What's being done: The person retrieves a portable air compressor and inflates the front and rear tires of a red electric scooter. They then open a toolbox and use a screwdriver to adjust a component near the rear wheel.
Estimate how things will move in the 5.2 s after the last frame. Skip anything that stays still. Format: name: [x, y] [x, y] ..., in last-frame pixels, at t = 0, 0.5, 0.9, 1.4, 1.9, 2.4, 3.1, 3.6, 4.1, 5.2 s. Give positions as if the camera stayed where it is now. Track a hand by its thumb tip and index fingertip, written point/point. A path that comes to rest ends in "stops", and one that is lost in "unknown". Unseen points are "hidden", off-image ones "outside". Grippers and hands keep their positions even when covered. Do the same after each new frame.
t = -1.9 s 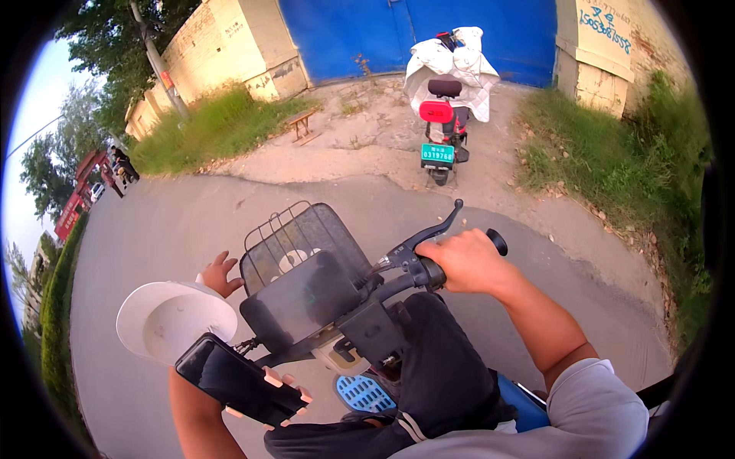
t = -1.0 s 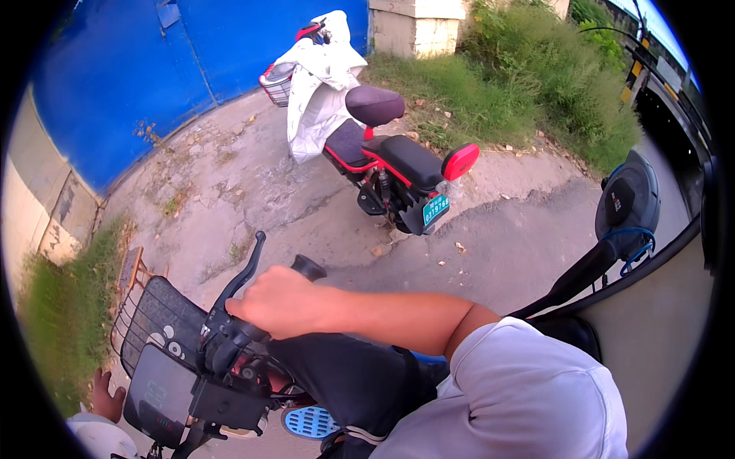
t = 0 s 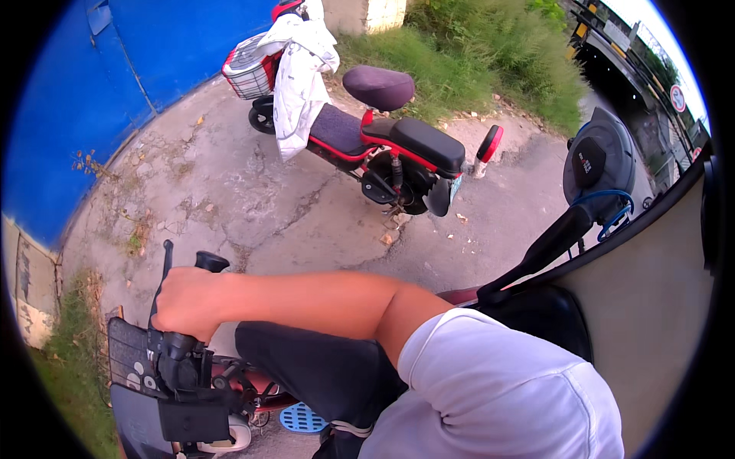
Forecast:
cargo tricycle with cream box: [494, 327] [520, 324] [507, 392] stops
left hand: [196, 422]/[177, 412] [237, 400]/[216, 393] [265, 387]/[244, 382] [270, 420]/[249, 417] outside outside outside outside [236, 287]/[216, 299] [242, 177]/[239, 186]
right hand: [204, 333]/[184, 324] [210, 332]/[195, 325] [217, 340]/[207, 329] [278, 357]/[265, 344] [279, 384]/[269, 374] [314, 417]/[300, 408] [329, 385]/[325, 380] [339, 282]/[340, 274] [328, 220]/[331, 218] [354, 63]/[351, 69]

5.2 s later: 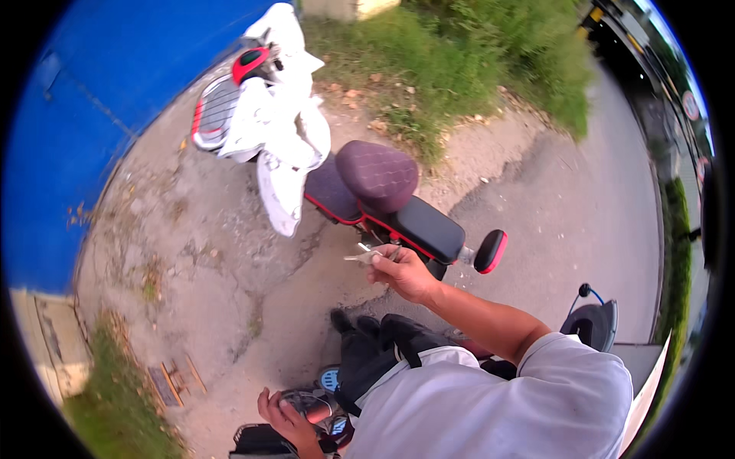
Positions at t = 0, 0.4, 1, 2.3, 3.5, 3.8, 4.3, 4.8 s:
bunch of keys: [367, 255] [441, 265] [500, 222] [569, 214] [616, 361] [605, 384] [603, 396] [595, 408]
left hand: [285, 403]/[281, 396] [418, 271]/[418, 265] [497, 221]/[495, 222] [569, 215]/[569, 217] [604, 403]/[596, 411] [596, 410]/[594, 411] [600, 426]/[594, 428] [590, 420]/[585, 420]
right hand: [375, 259]/[371, 260] [452, 269]/[446, 269] [521, 291]/[521, 290] [570, 210]/[567, 214] [616, 366]/[614, 364] [604, 387]/[604, 385] [602, 399]/[601, 397] [596, 409]/[594, 408]

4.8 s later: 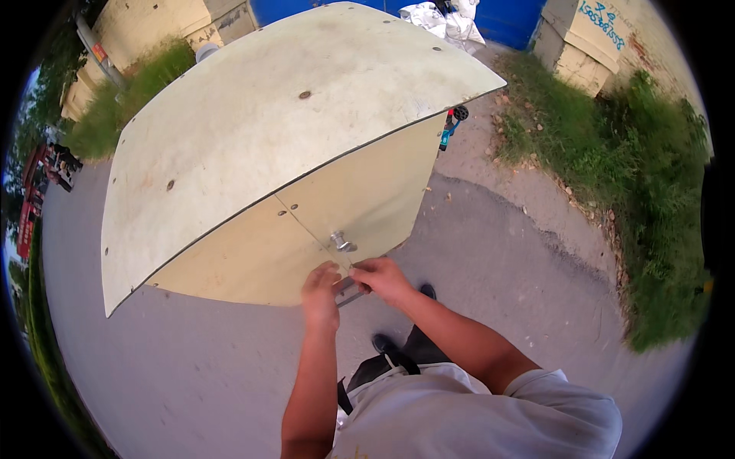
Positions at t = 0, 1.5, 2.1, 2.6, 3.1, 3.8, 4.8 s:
bunch of keys: [354, 275] [356, 249] [411, 279] hidden hidden hidden hidden
cream cargo box door: [370, 197] [370, 197] [424, 196] [501, 190] [495, 157] stops
left hand: [330, 269]/[330, 264] [321, 272]/[325, 265] [333, 269]/[336, 263] [352, 274]/[352, 268] [364, 266]/[361, 252] [353, 277]/[367, 279] [316, 303]/[333, 306]
right hand: [352, 272]/[353, 279] [361, 235]/[351, 248] [407, 269]/[408, 262] [523, 258]/[507, 252] [473, 257]/[462, 258] [373, 277]/[368, 264] [287, 157]/[280, 156]

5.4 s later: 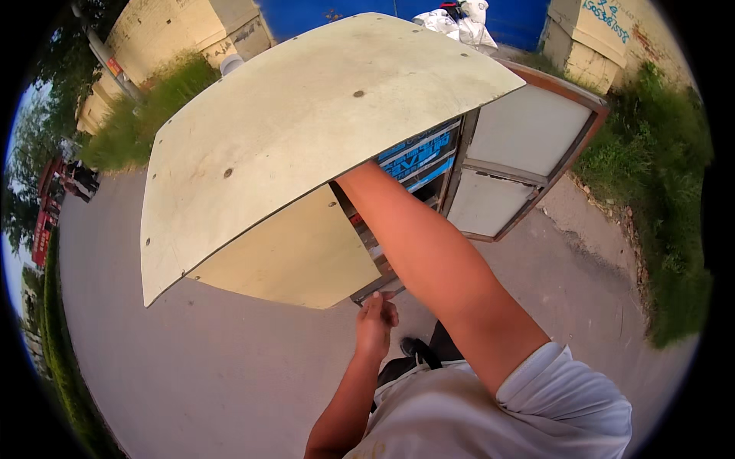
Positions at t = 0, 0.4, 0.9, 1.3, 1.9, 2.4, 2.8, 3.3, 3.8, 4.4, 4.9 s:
cream cargo box door: [517, 155] [517, 155] [517, 155] [517, 155] [517, 155] [494, 213] [507, 174] stops
tire inflator gun with pressure gauge: hidden hidden [387, 219] [426, 258] [430, 287] [435, 344] [420, 326] [456, 340] [452, 334] [404, 388] [404, 407]
blue air hose: hidden hidden hidden hidden hidden [467, 138] [467, 138] [454, 139] [483, 144] [468, 136] [468, 136]
left hand: [375, 292]/[392, 296] [359, 287]/[375, 288] [355, 259]/[378, 247] [397, 248]/[423, 243] [427, 274]/[424, 275] [429, 331]/[424, 332] [411, 317]/[398, 314] [439, 334]/[430, 337] [443, 325]/[436, 327] [397, 380]/[396, 382] [392, 403]/[394, 402]
right hand: [307, 108]/[297, 109] [305, 145]/[301, 144] [407, 258]/[392, 255] [464, 368]/[456, 346] [559, 216]/[555, 216] [539, 259]/[525, 259] [451, 178]/[448, 169] [417, 181]/[414, 175] [455, 182]/[452, 174] [413, 320]/[409, 312] [421, 304]/[420, 294]

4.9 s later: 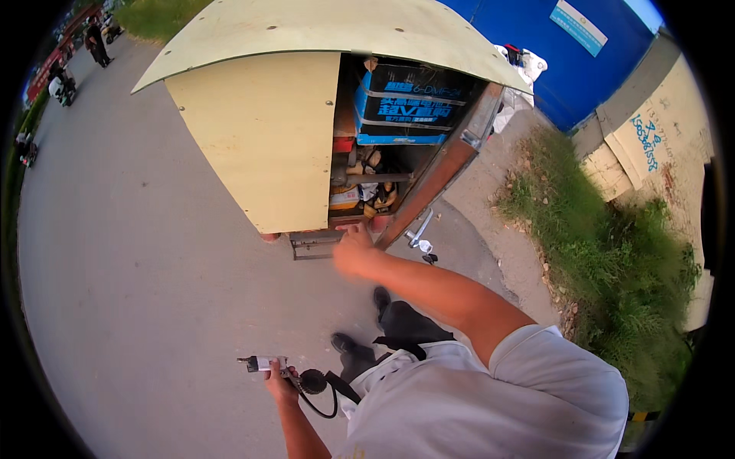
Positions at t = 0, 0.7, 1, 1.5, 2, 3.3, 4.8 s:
tire inflator gun with pressure gauge: [284, 371] [298, 387] [309, 391] [314, 368] [310, 371] [555, 272] [504, 200]
blue air hose: [461, 142] [461, 142] [461, 142] [461, 142] [461, 142] [461, 142] [453, 178]
left hand: [273, 360]/[275, 361] [286, 378]/[290, 379] [296, 383]/[300, 385] [303, 363]/[305, 365] [299, 363]/[300, 365] [563, 243]/[559, 248] [454, 199]/[450, 200]
right hand: [346, 262]/[349, 253] [391, 136]/[392, 134] [391, 136]/[386, 138] [395, 135]/[392, 134] [387, 132]/[389, 133] [551, 275]/[539, 278] [507, 198]/[505, 203]

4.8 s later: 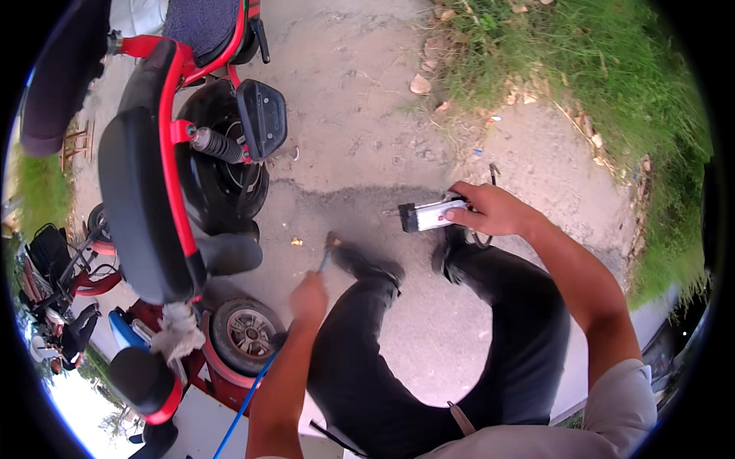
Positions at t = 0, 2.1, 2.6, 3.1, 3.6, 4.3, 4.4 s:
tire inflator gun with pressure gauge: [446, 215] [376, 207] [372, 227] [361, 222] [358, 233] [337, 257] [348, 251]
blue air hose: [258, 381] [277, 329] [295, 328] [293, 327] [264, 384] [298, 342] [299, 335]
left hand: [320, 277]/[317, 281] [337, 254]/[333, 247] [356, 258]/[347, 262] [344, 265]/[340, 260] [345, 265]/[338, 266] [328, 286]/[322, 287] [332, 282]/[326, 281]
right hand: [449, 217]/[456, 203] [379, 208]/[384, 189] [376, 232]/[374, 213] [384, 198]/[368, 179] [370, 191]/[377, 190] [325, 166]/[340, 153] [298, 189]/[300, 165]

